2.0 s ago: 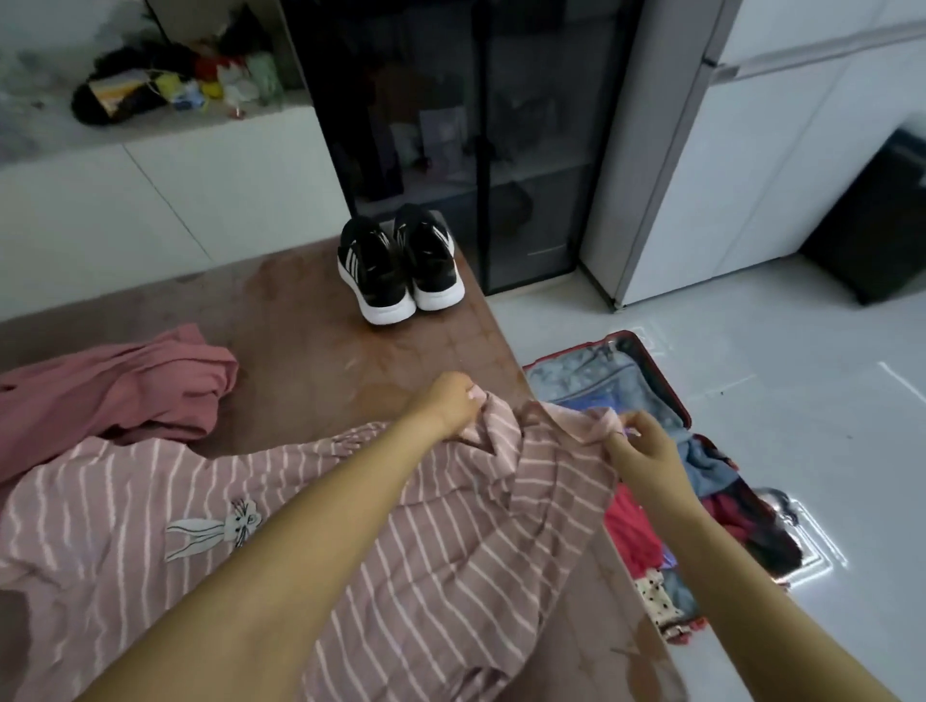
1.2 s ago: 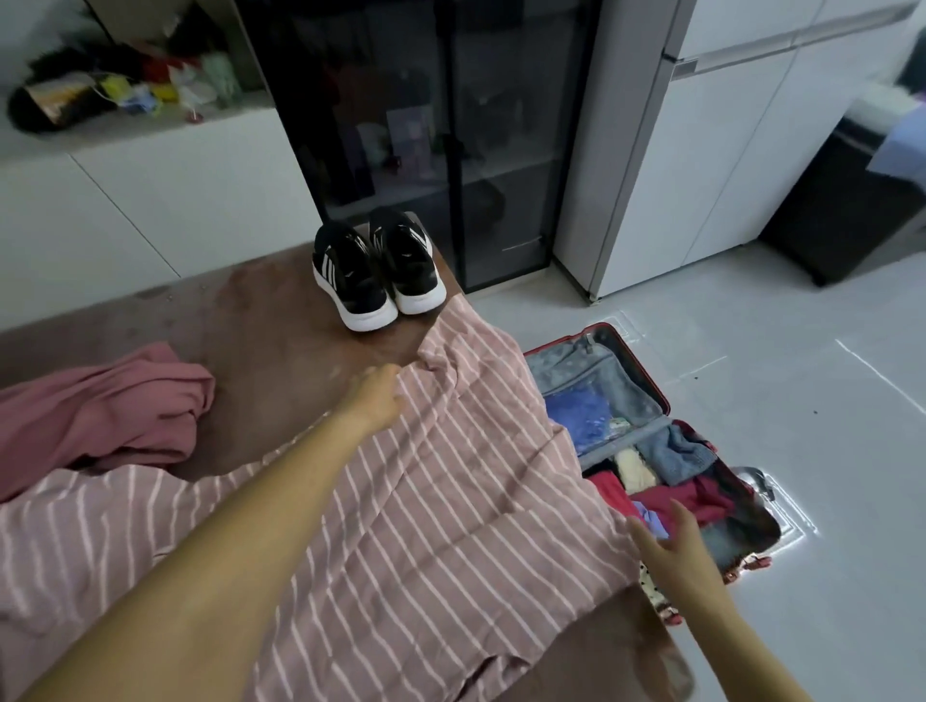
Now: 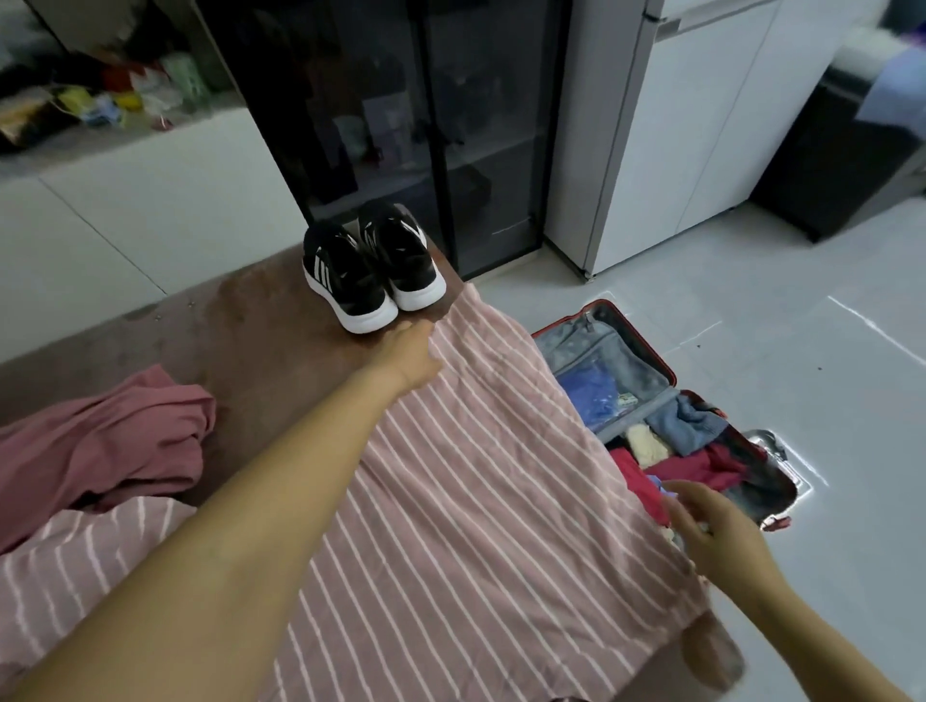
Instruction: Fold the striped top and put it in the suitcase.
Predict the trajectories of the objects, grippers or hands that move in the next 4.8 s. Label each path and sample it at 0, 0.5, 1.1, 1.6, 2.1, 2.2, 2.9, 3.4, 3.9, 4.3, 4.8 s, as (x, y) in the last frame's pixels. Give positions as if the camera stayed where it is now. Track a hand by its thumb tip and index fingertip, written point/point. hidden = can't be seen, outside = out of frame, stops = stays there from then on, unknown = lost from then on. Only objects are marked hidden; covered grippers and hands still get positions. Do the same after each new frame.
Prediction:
pink and white striped top: (398, 564) (462, 509) (457, 529) (365, 600) (372, 573) (360, 567) (319, 597) (276, 609) (287, 588) (348, 555) (356, 547)
left hand: (440, 360)/(428, 329) (483, 300)/(463, 296) (479, 335)/(473, 308) (332, 565)/(309, 519) (127, 645)/(72, 620) (135, 648)/(75, 630) outside outside outside outside outside
right hand: (662, 490)/(659, 492) (637, 523)/(643, 547) (697, 506)/(713, 483) (471, 485)/(456, 453) (231, 475)/(233, 470) (228, 500)/(238, 490) (18, 578)/outside outside (78, 506)/(61, 511) (236, 463)/(224, 470) (105, 550)/(108, 571)

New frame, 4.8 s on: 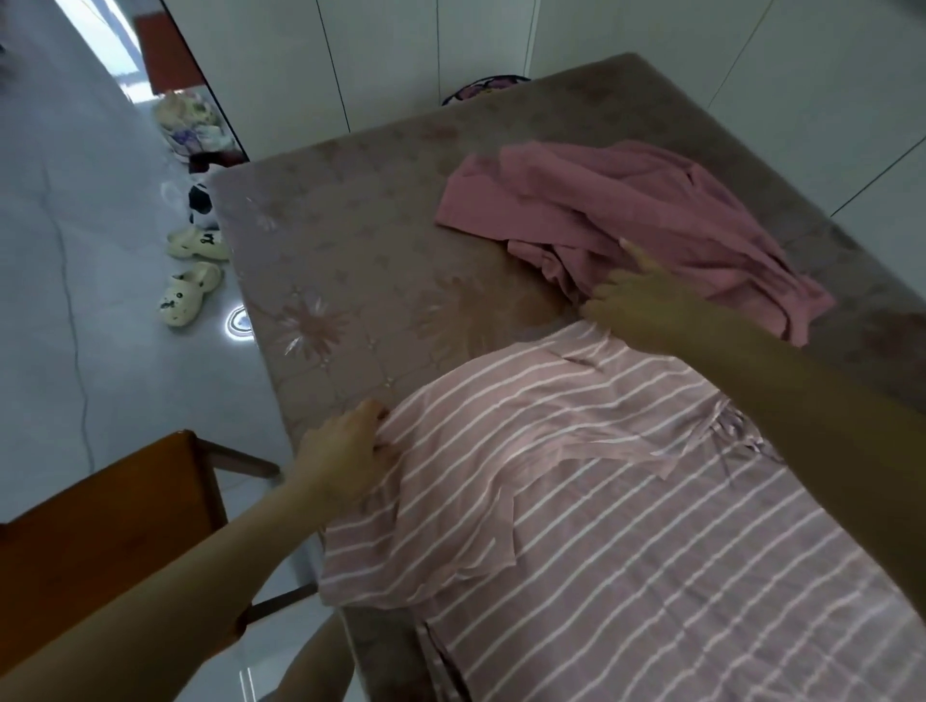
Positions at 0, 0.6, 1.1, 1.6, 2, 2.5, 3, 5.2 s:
pink and white striped top: (637, 550) (591, 487) (645, 600) (665, 627) (647, 610) (640, 581) (642, 582) (632, 592)
left hand: (397, 438)/(385, 421) (329, 320)/(315, 339) (460, 611)/(445, 615) (452, 496)/(453, 462) (410, 513)/(397, 514) (385, 506)/(352, 476) (388, 454)/(367, 430) (568, 402)/(545, 383)
right hand: (622, 311)/(599, 314) (614, 237)/(622, 229) (762, 431)/(730, 413) (729, 415)/(704, 393) (640, 399)/(634, 385) (664, 371)/(658, 342) (663, 365)/(646, 333) (816, 628)/(837, 591)

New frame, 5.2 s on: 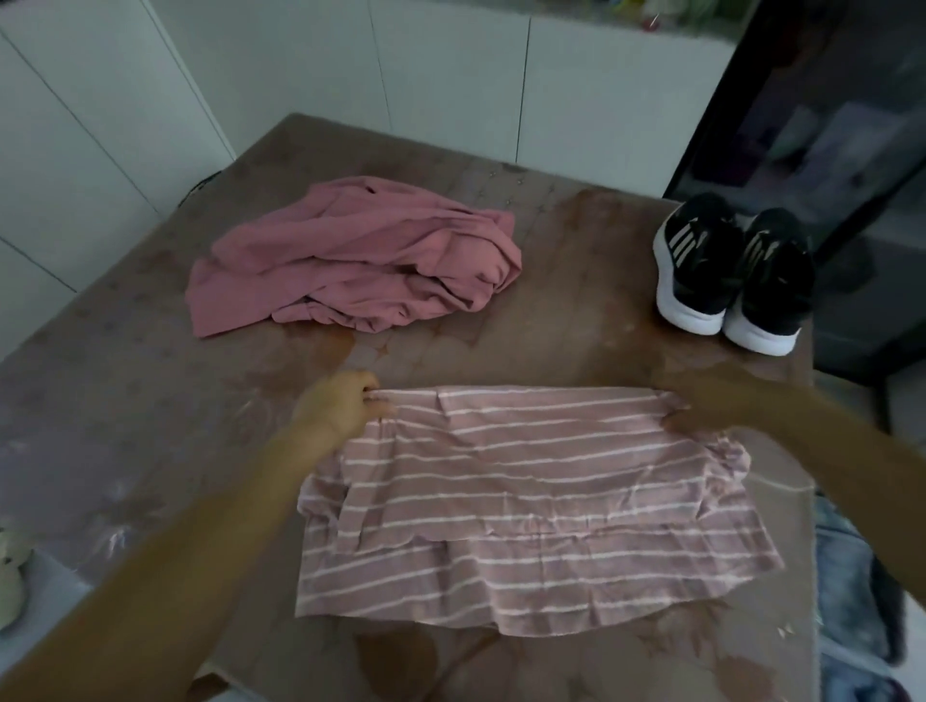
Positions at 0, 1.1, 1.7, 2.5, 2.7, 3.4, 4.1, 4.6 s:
pink and white striped top: (532, 504) (530, 519) (526, 522) (522, 524) (510, 529) (488, 532) (535, 561) (551, 559)
left hand: (398, 404)/(370, 404) (339, 577)/(372, 544) (453, 534)/(434, 473) (362, 465)/(389, 426) (327, 515)/(387, 458) (268, 517)/(305, 512) (437, 491)/(449, 481) (379, 585)/(483, 507)
right hand: (637, 429)/(646, 395) (729, 559)/(681, 504) (606, 517)/(628, 443) (334, 640)/(326, 587) (336, 582)/(328, 584) (333, 582)/(333, 547) (459, 693)/(485, 648) (466, 662)/(496, 593)

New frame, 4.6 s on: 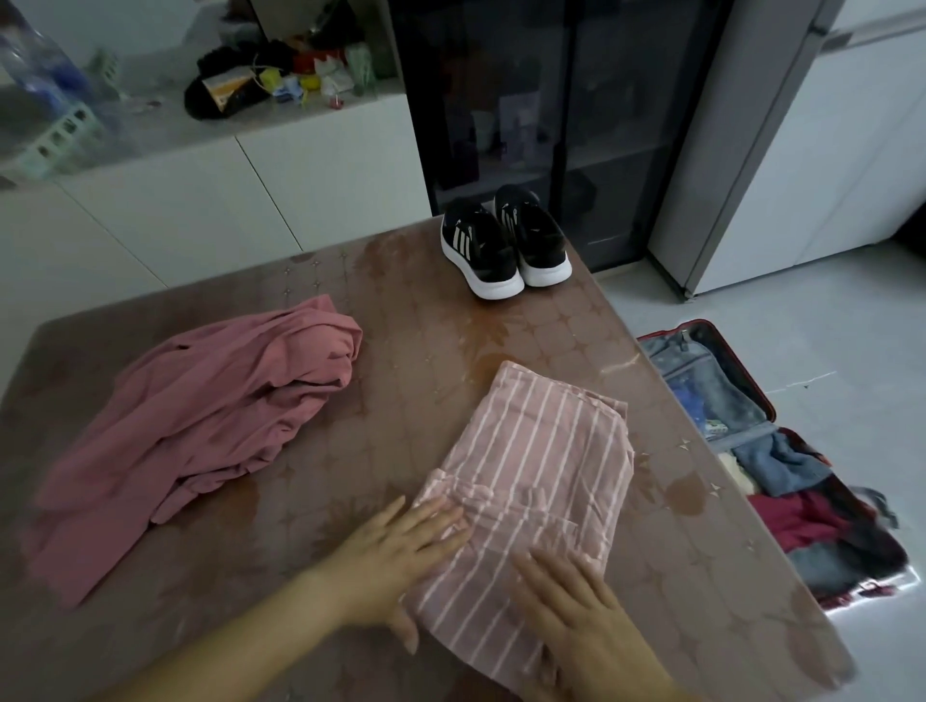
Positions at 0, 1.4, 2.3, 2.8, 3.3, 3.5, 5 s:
pink and white striped top: (524, 518) (519, 595) (525, 580) (525, 580) (529, 603) (531, 626) (841, 517)
left hand: (418, 658)/(458, 527) (461, 557)/(447, 558) (512, 559)/(506, 513) (503, 555)/(480, 489) (465, 553)/(441, 546) (462, 589)/(441, 580) (799, 518)/(768, 507)
right hand: (519, 644)/(507, 578) (626, 625)/(594, 605) (541, 566)/(543, 514) (540, 568)/(575, 490) (578, 573)/(613, 554) (574, 568)/(600, 549) (855, 511)/(851, 488)

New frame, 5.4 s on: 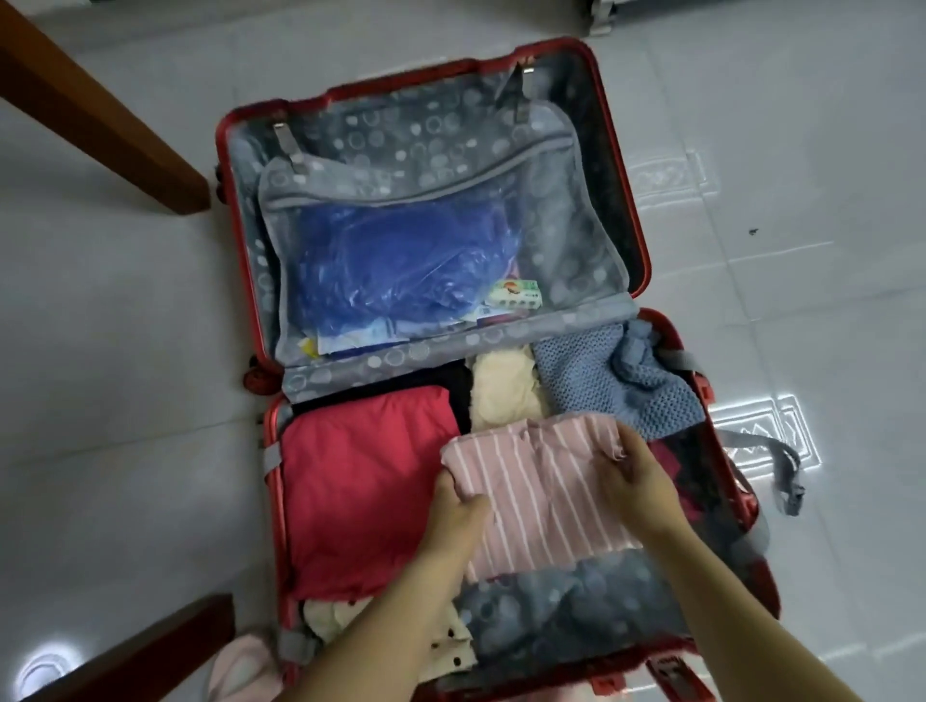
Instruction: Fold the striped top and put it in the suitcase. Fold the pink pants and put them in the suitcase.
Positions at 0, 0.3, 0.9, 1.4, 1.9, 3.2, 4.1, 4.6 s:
pink and white striped top: (540, 495) (536, 500) (513, 614) (506, 614) (502, 615) hidden hidden hidden
left hand: (478, 501)/(473, 475) (492, 504)/(479, 498) (463, 591)/(459, 573) (467, 641)/(453, 647) (458, 682)/(477, 600) unknown
right hand: (599, 460)/(602, 423) (575, 476)/(602, 433) (566, 574)/(579, 558) (554, 598)/(572, 576) (547, 679)/(536, 616) unknown

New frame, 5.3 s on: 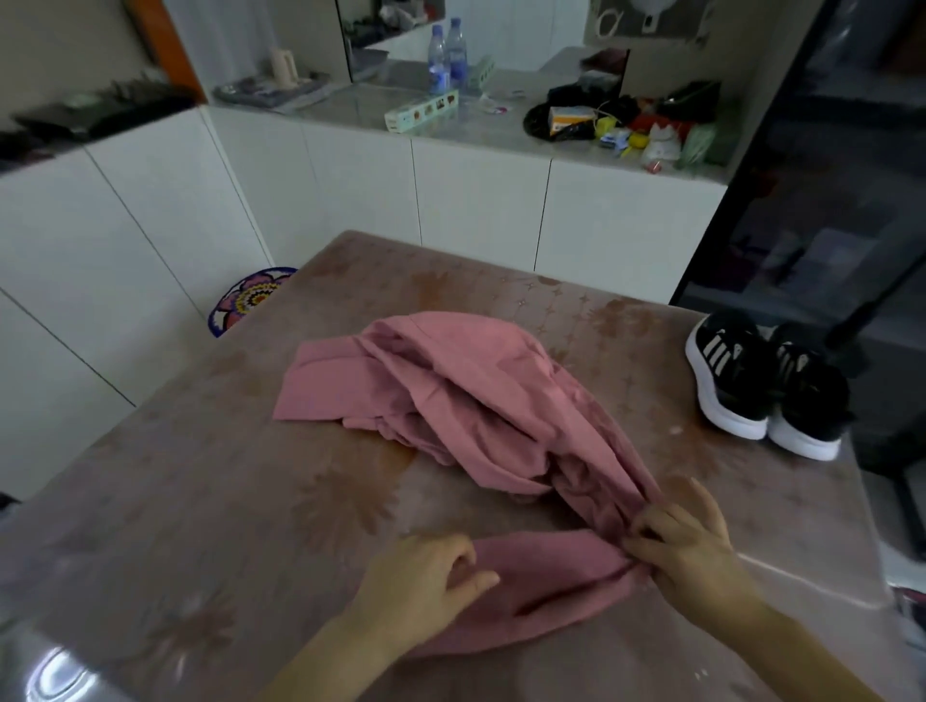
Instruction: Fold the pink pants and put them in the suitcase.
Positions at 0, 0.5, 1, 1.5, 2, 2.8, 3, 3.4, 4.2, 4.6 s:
pink pants: (492, 427) (580, 494) (566, 483) (567, 500) (591, 535) (591, 520) (588, 518) (583, 531) (590, 526) (634, 597)
left hand: (494, 576)/(470, 544) (504, 561)/(490, 525) (496, 501)/(493, 471) (457, 573)/(460, 563) (490, 613)/(490, 546) (447, 579)/(472, 558) (445, 619)/(461, 607) (432, 476)/(423, 454) (412, 444)/(399, 443) (459, 543)/(478, 479)
right hand: (658, 562)/(626, 553) outside (604, 589)/(597, 556) (504, 578)/(482, 537) outside outside outside (673, 520)/(681, 501) (694, 472)/(686, 454) (770, 666)/(751, 613)

